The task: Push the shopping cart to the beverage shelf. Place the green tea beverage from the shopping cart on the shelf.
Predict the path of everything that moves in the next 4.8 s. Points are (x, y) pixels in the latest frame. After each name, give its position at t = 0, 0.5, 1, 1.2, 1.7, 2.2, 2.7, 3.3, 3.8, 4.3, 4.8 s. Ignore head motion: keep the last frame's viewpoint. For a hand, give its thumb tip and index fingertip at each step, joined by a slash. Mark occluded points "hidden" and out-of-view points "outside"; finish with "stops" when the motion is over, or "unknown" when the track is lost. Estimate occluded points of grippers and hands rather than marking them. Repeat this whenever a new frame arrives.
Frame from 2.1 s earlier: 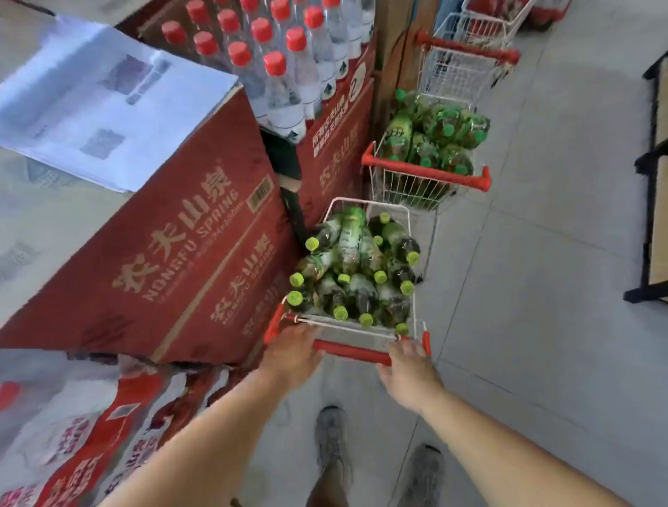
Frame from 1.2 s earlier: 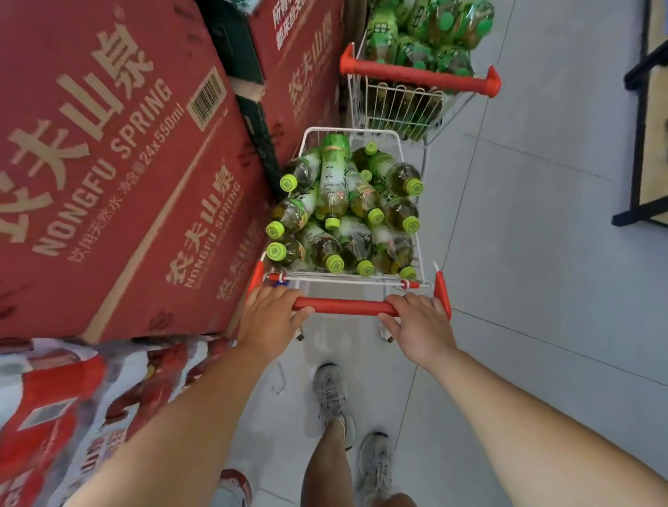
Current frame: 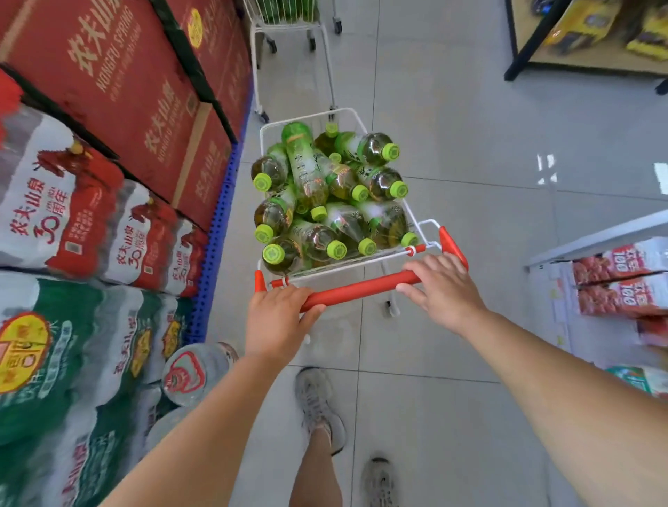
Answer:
small white shopping cart with red handle: (336, 209) (402, 344) outside outside outside outside outside outside outside stops
green tea bottle with green cap: (305, 169) (305, 169) (305, 169) (305, 169) (305, 169) (305, 169) (305, 169) (305, 169) (305, 169) (305, 169) outside
left hand: (323, 303)/(313, 299) outside/(386, 492) outside outside outside outside outside unknown
right hand: (397, 285)/(402, 269) (493, 501)/(493, 466) outside outside outside outside outside outside outside outside outside

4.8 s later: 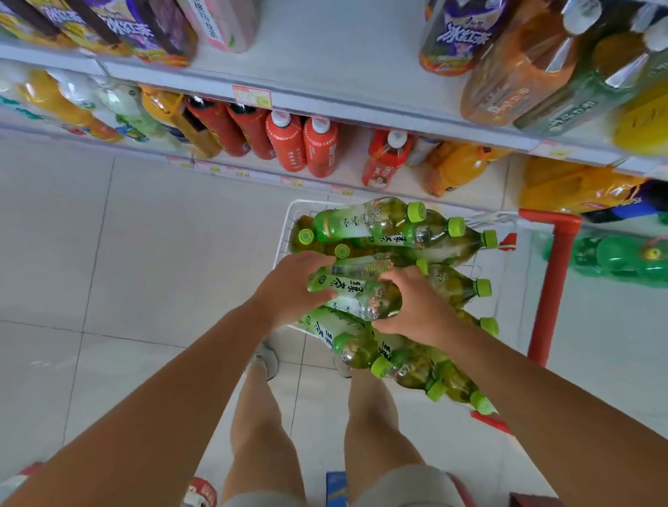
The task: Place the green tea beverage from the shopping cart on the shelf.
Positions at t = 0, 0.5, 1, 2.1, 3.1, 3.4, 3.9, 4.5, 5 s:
green tea bottle with green cap: (355, 295) (314, 270) (284, 216) outside outside outside outside outside outside
green tea bottle with green cap: (365, 221) (365, 221) (367, 218) outside outside outside outside outside outside
left hand: (333, 291)/(333, 255) (292, 296)/(318, 249) (295, 246)/(282, 219) outside outside outside outside outside outside
right hand: (373, 324)/(378, 277) (325, 302)/(329, 243) (356, 203)/(390, 238) outside outside outside outside outside outside

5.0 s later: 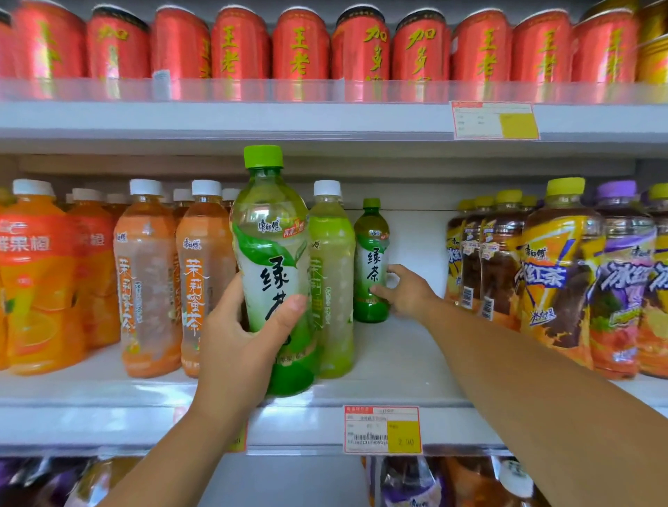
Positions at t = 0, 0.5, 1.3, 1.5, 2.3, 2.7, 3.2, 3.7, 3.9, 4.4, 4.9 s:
green tea bottle with green cap: (273, 274) (274, 272) (359, 278) (396, 266) (414, 267) (407, 262) stops
left hand: (295, 302)/(285, 274) (300, 305)/(285, 275) (374, 297)/(367, 279) (311, 315)/(298, 294) (299, 347)/(277, 343) (301, 354)/(281, 351) (299, 349)/(278, 355) outside/(392, 471) outside outside outside
right hand: (368, 286)/(382, 270) (365, 296)/(382, 272) (343, 349)/(354, 289) (388, 329)/(398, 272) (400, 315)/(424, 284) (396, 301)/(423, 279) (389, 296)/(421, 280) outside/(524, 445) outside outside outside

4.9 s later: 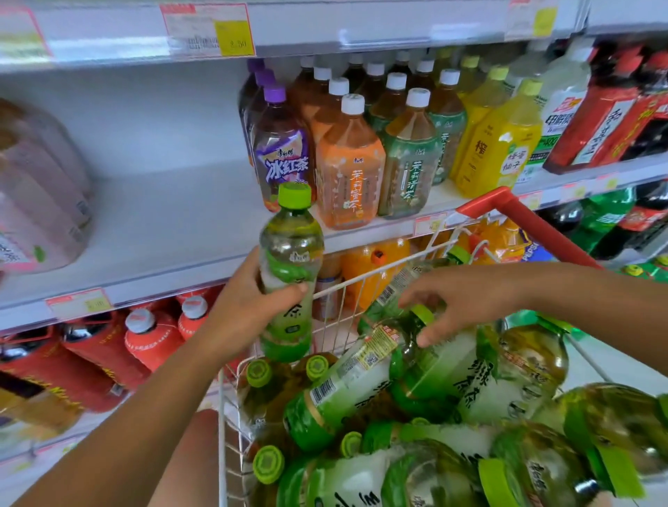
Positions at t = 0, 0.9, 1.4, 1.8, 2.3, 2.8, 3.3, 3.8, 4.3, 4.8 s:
green tea bottle with green cap: (290, 274) (264, 303) (290, 294) (255, 273) outside outside outside outside outside outside
green tea bottle with green cap: (355, 378) (340, 291) (341, 295) (331, 280) outside outside outside outside outside outside
left hand: (314, 295)/(304, 256) (291, 308)/(297, 268) (314, 287)/(311, 260) (299, 269)/(297, 228) outside outside outside outside outside outside
right hand: (415, 343)/(392, 305) (339, 245)/(331, 214) (341, 297)/(346, 248) (305, 284)/(326, 222) outside outside outside outside outside outside

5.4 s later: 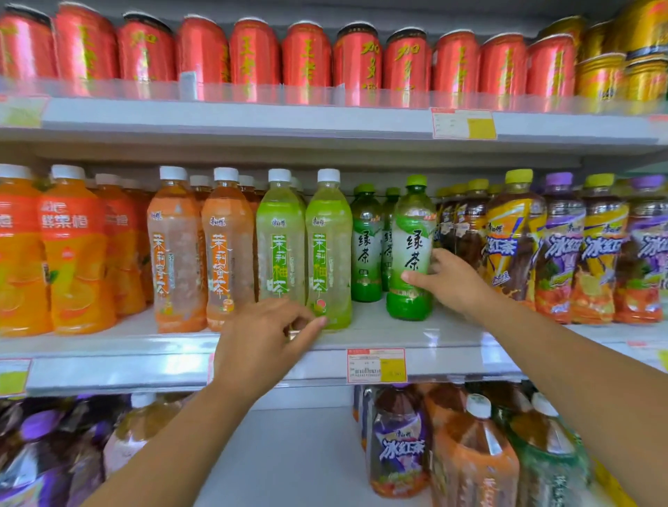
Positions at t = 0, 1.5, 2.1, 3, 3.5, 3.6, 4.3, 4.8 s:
green tea bottle with green cap: (412, 251) (400, 245) stops
green tea bottle with green cap: hidden hidden hidden outside (325, 330) (304, 294) (293, 307) (297, 314)
green tea bottle with green cap: hidden hidden hidden outside (503, 255) (472, 229) (385, 252) (373, 248)
left hand: (319, 314)/(307, 327) (371, 404)/(363, 376) unknown
right hand: (401, 279)/(410, 261) (486, 403)/(473, 339) unknown

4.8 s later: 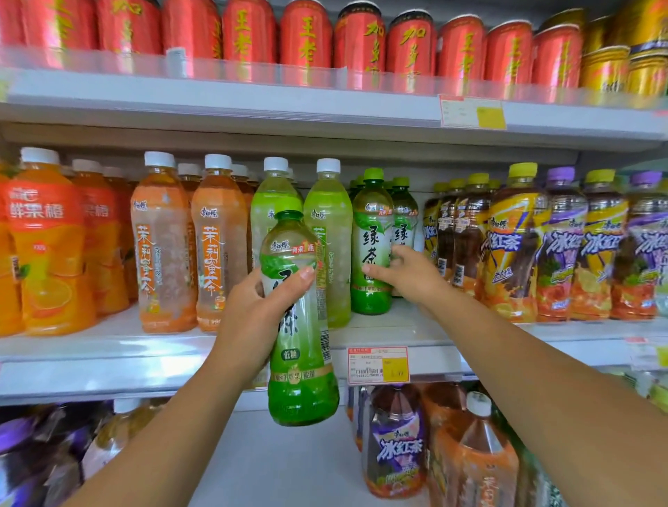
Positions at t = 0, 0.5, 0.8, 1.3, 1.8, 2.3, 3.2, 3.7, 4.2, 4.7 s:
green tea bottle with green cap: (296, 312) (299, 310) (346, 282) (407, 240) (409, 243) (399, 242) stops
left hand: (316, 270)/(310, 271) (315, 272)/(315, 270) (385, 257)/(360, 234) (328, 318)/(317, 312) (332, 324)/(312, 335) (329, 323)/(308, 319) outside unknown
right hand: (360, 267)/(377, 252) (378, 248)/(396, 231) (343, 345)/(350, 292) (407, 282)/(412, 242) (402, 270)/(418, 252) (467, 280)/(473, 245) unknown

